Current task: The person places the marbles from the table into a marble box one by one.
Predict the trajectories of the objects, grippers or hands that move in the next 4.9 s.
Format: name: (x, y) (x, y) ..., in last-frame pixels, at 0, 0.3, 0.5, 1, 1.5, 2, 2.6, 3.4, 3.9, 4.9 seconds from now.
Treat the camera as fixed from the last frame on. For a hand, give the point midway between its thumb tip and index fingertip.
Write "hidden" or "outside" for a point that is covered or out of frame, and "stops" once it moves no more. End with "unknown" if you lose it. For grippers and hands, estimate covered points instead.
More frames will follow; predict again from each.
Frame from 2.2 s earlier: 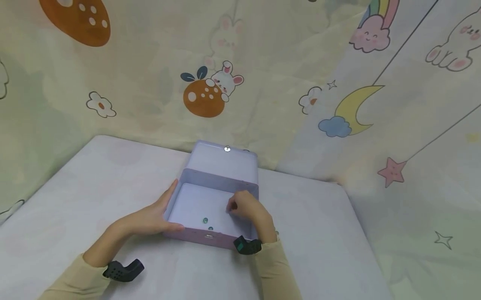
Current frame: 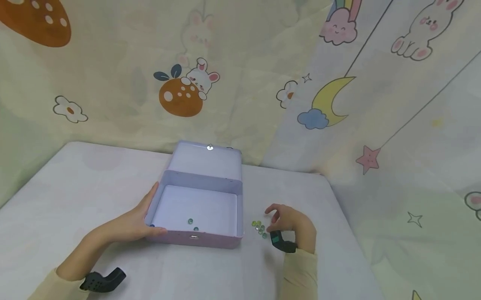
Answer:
green glass marble: (265, 236) (265, 236) (265, 234) (268, 228) (268, 225) (266, 213) (249, 200) (217, 204) (206, 214) (191, 229)
right hand: (268, 223) (266, 228) (266, 228) (270, 227) (271, 226) (269, 215) (254, 201) (223, 200) (215, 209) (234, 190)

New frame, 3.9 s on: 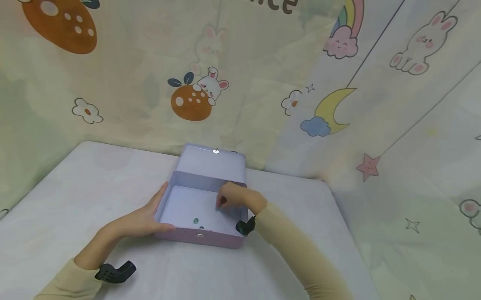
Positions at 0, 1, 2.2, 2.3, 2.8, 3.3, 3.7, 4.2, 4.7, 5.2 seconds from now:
green glass marble: (217, 208) (198, 224) stops
yellow-green glass marble: (262, 224) (262, 224) (262, 224) (262, 224) (261, 221) (262, 220) (263, 218) (262, 211) (257, 202) (246, 189)
right hand: (220, 209) (239, 191) (267, 219) (267, 220) (263, 224) (264, 223) (265, 221) (265, 215) (258, 205) (246, 193)

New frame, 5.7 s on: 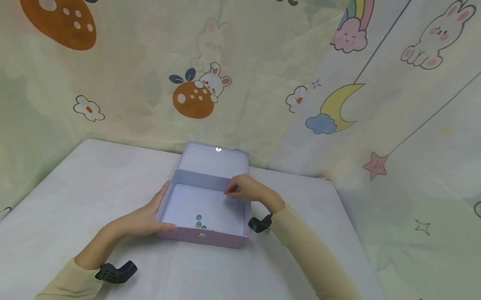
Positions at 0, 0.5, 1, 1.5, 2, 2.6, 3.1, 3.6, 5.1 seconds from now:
yellow-green glass marble: (225, 193) (225, 202) (221, 201) (197, 203) (197, 203) (197, 203) (197, 203) hidden hidden
yellow glass marble: (260, 224) (260, 224) (260, 224) (260, 224) (260, 224) (258, 223) (258, 222) (257, 219) (228, 195)
right hand: (228, 197) (227, 204) (225, 203) (249, 196) (260, 217) (259, 225) (259, 225) (259, 221) (234, 198)

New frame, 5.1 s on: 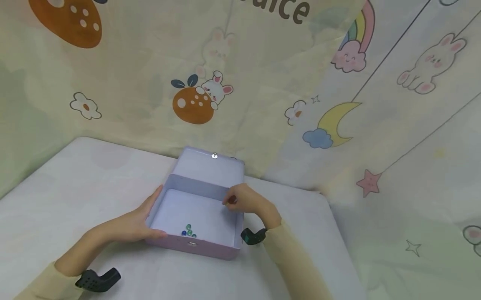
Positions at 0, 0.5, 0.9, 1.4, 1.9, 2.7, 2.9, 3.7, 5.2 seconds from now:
yellow glass marble: (224, 203) (215, 212) (207, 214) (185, 216) (185, 216) hidden hidden hidden hidden
clear glass marble: hidden hidden hidden hidden (261, 241) (261, 238) (261, 238) (261, 237) (256, 221)
right hand: (228, 207) (217, 213) (211, 217) (236, 204) (267, 218) (265, 237) (264, 239) (264, 242) (259, 224)

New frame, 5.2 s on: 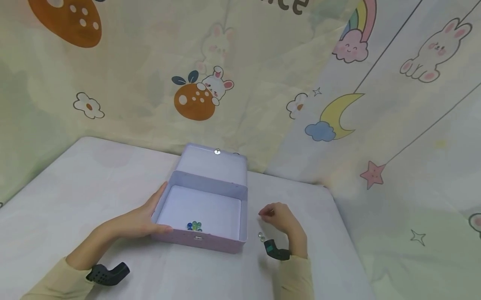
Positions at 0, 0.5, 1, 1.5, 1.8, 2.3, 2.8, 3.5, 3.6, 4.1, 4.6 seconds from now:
clear glass marble: (260, 215) (251, 202) (242, 200) (228, 200) (227, 199) (228, 201) (220, 204) (205, 217) stops
right hand: (263, 218) (253, 205) (243, 203) (230, 203) (228, 203) (229, 205) (223, 208) (224, 204) (227, 201) (263, 213) (266, 238)

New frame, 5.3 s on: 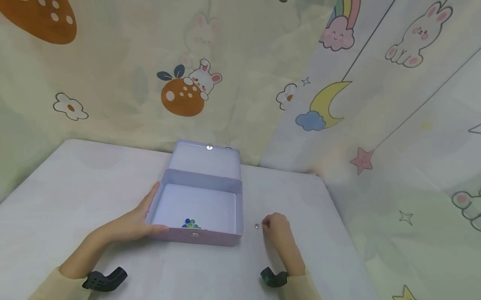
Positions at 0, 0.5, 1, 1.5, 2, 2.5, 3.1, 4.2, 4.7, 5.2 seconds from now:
clear glass marble: (263, 224) (263, 213) (252, 196) (223, 200) (207, 201) (204, 205) (196, 206) (196, 206) hidden hidden
clear glass marble: (256, 226) (256, 226) (256, 226) hidden hidden hidden hidden (255, 226) (258, 213) (230, 194)
right hand: (265, 227) (266, 215) (254, 199) (224, 203) (210, 203) (205, 207) (227, 190) (257, 227) (259, 216) (231, 197)

